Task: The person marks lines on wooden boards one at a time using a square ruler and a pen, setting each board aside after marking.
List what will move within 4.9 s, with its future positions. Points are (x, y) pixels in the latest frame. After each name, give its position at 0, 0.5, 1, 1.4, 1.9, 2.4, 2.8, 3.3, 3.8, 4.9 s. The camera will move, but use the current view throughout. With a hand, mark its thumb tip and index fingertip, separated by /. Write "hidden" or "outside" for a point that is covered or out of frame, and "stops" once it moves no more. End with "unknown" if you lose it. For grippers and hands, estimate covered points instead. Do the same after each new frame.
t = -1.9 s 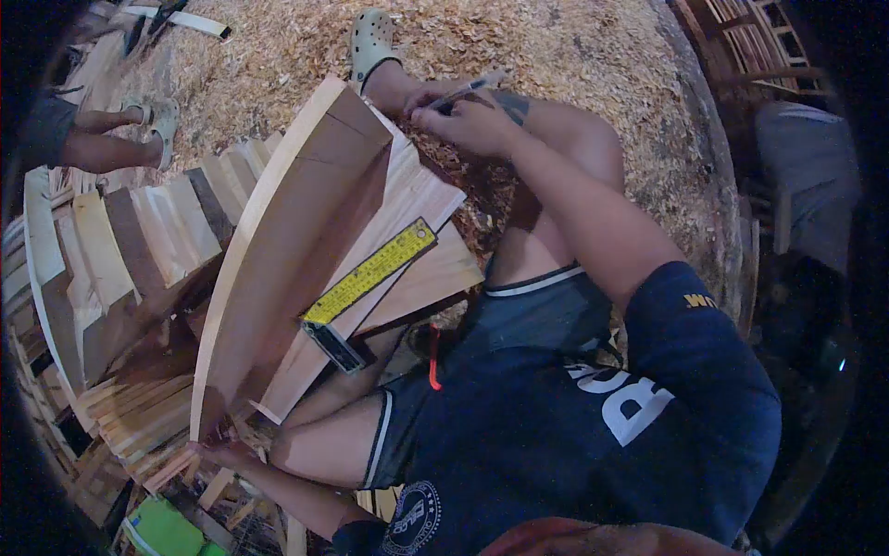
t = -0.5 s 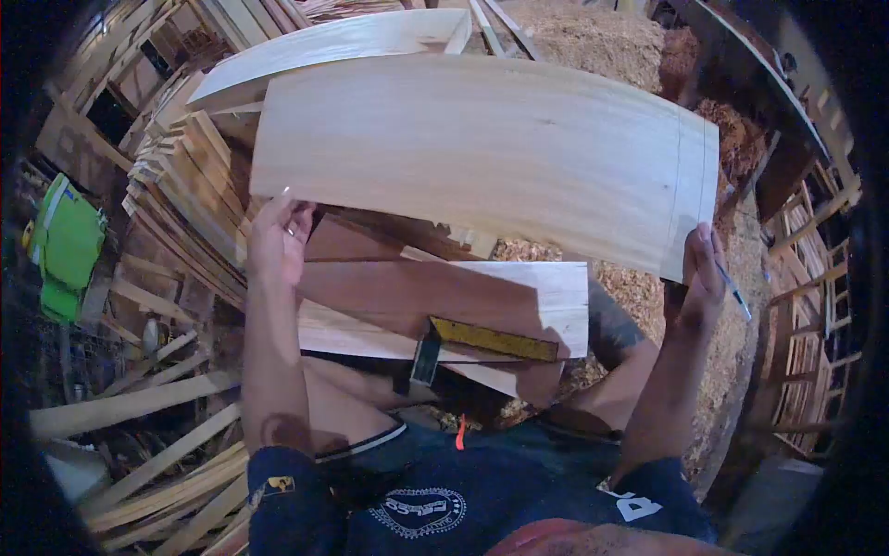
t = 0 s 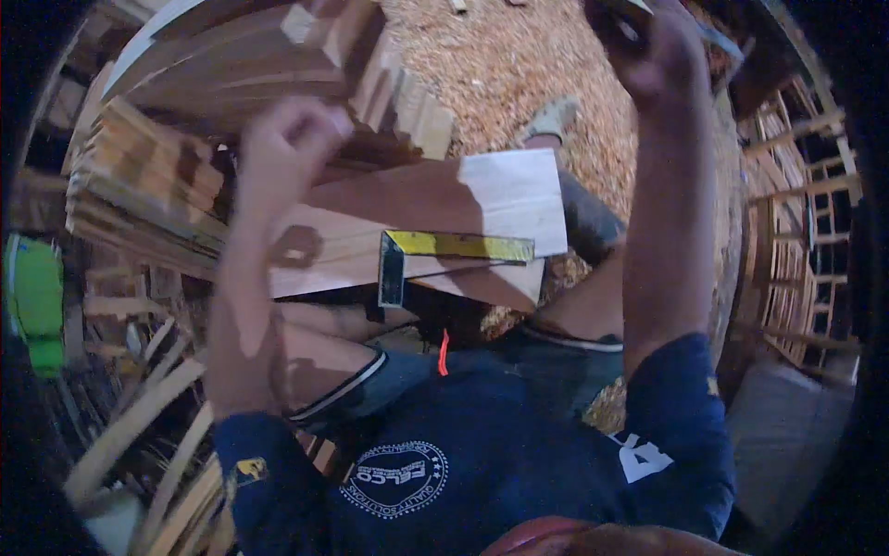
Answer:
yellow square ruler with dark handle: (442, 246) (431, 237) (508, 231) (509, 235) (513, 229) (513, 229) (515, 230) stops
ballpoint pen: (715, 38) (576, 180) (597, 192) (590, 199) (586, 208) (575, 216) (571, 218) (572, 254) (557, 167) (578, 235)
pale tapered wooden board: (410, 220) (416, 216) (433, 221) (419, 228) stops
left hand: (346, 123)/(330, 116) (394, 256)/(378, 240) (503, 302)/(525, 265) (513, 299)/(529, 276) (493, 297)/(521, 269) (495, 299)/(521, 269) (494, 300)/(521, 270) (500, 297)/(522, 268) stops
right hand: outside (552, 173)/(550, 155) (575, 186)/(569, 176) (575, 188)/(572, 179) (558, 195)/(550, 191) (547, 207)/(544, 207) (545, 208)/(542, 207) (546, 249)/(548, 242) (531, 166)/(532, 160) (549, 222)/(546, 220)

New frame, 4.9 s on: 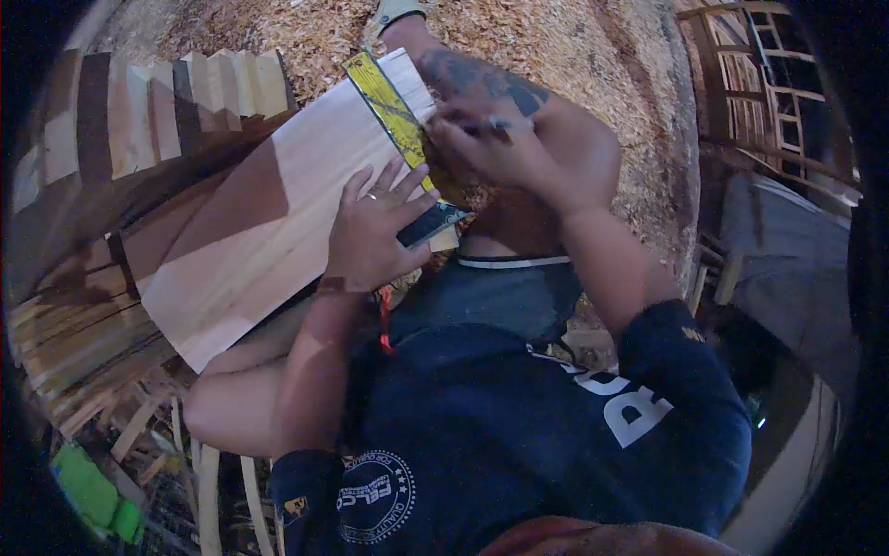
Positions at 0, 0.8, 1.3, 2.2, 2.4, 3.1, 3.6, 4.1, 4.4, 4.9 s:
yellow square ruler with dark handle: (408, 139) (256, 237) (190, 195) (160, 209) stops
ballpoint pen: (486, 125) (461, 115) (510, 231) (360, 424) (205, 445) (295, 285) (377, 224) (403, 186) (407, 201) (399, 215)
pale tapered wooden board: (296, 206) (277, 223) (272, 293) (186, 308) (162, 332) (148, 429) (188, 438) (187, 455) (157, 442) (122, 418)
left hand: (423, 243)/(435, 197) (311, 307)/(272, 295) (191, 219)/(165, 227) (110, 390)/(117, 361) (114, 408)/(118, 374) (143, 536)/(123, 504) (169, 516)/(173, 507) (167, 525)/(172, 523) (125, 503)/(132, 500) (80, 460)/(87, 450)
right hand: (438, 126)/(434, 123) (415, 114)/(429, 120) (431, 220)/(449, 189) (239, 376)/(203, 320) (176, 442)/(143, 425) (264, 312)/(238, 263) (335, 235)/(325, 205) (359, 183)/(346, 162) (371, 193)/(359, 174) (362, 212)/(354, 195)

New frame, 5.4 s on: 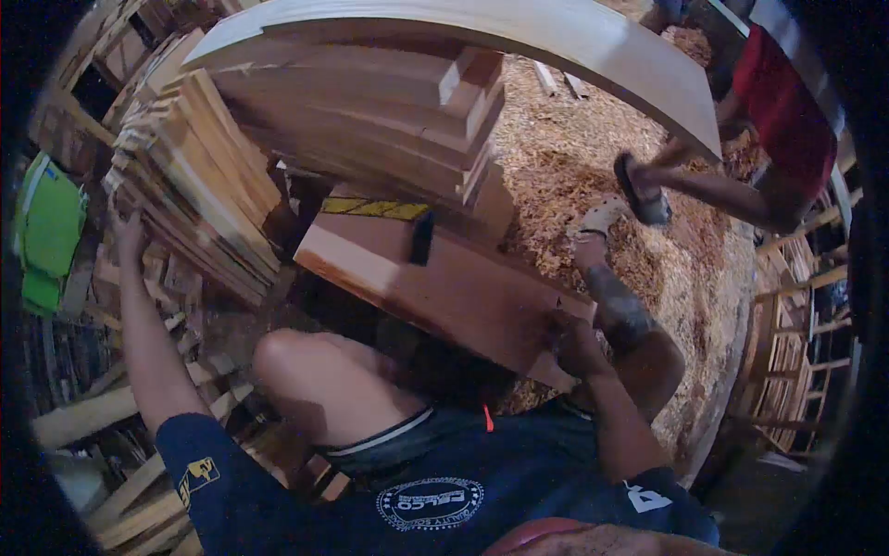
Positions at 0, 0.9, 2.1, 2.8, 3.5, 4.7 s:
yellow square ruler with dark handle: (386, 210) (386, 210) (583, 327) (586, 315) (587, 316) (588, 323)
ballpoint pen: (558, 317) (579, 333) (611, 316) (635, 304) (630, 302) (635, 268)
wooden board with reddish-brown edge: (444, 288) (450, 291) (465, 291) stops
left hand: (136, 200)/(116, 191) (328, 242)/(312, 238) (549, 385)/(572, 358) (563, 373)/(589, 361) (553, 370)/(585, 353) (556, 366)/(582, 349)
right hand: (552, 327)/(545, 316) (587, 311)/(600, 298) (604, 307)/(595, 306) (627, 281)/(614, 277) (619, 283)/(614, 275) (615, 279)/(615, 274)

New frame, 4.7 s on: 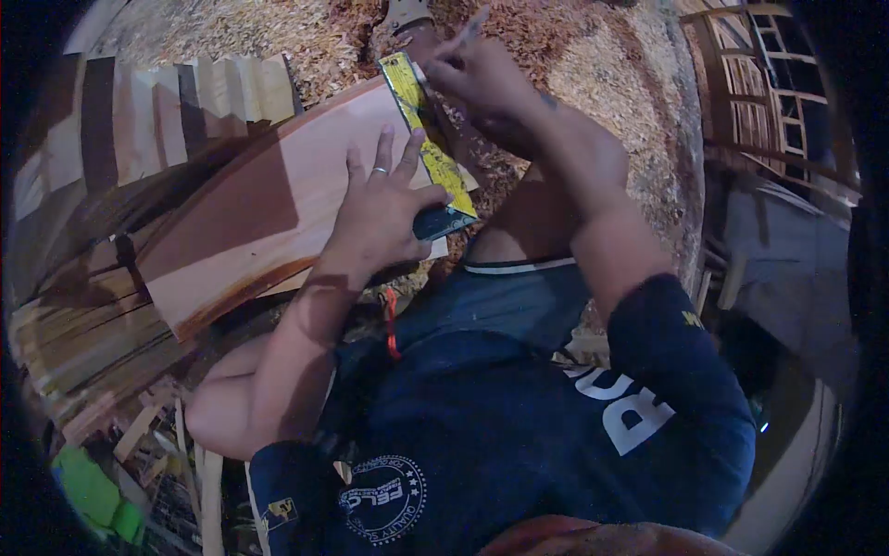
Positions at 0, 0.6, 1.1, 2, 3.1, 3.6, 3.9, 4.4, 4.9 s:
yellow square ruler with dark handle: (433, 153) (434, 146) (330, 326) (357, 34) (499, 49) (631, 37) (372, 175) (321, 240) (321, 240)
ballpoint pen: (461, 39) (499, 215) (406, 276) (379, 152) (548, 111) (646, 125) (444, 221) (339, 48) hidden
wooden board with reddish-brown edge: (285, 206) (285, 206) (285, 206) (268, 222) hidden (269, 239) (218, 255) (236, 251) (236, 251)
left hand: (419, 241)/(441, 197) (424, 238)/(440, 208) (323, 369)/(304, 346) (213, 305)/(236, 293) unknown
right hand: (437, 71)/(435, 63) (491, 217)/(481, 200) (371, 327)/(335, 279) (361, 63)/(363, 53) (480, 89)/(504, 64) (597, 78)/(605, 58) (384, 170)/(372, 140) (320, 19)/(316, 45) unknown

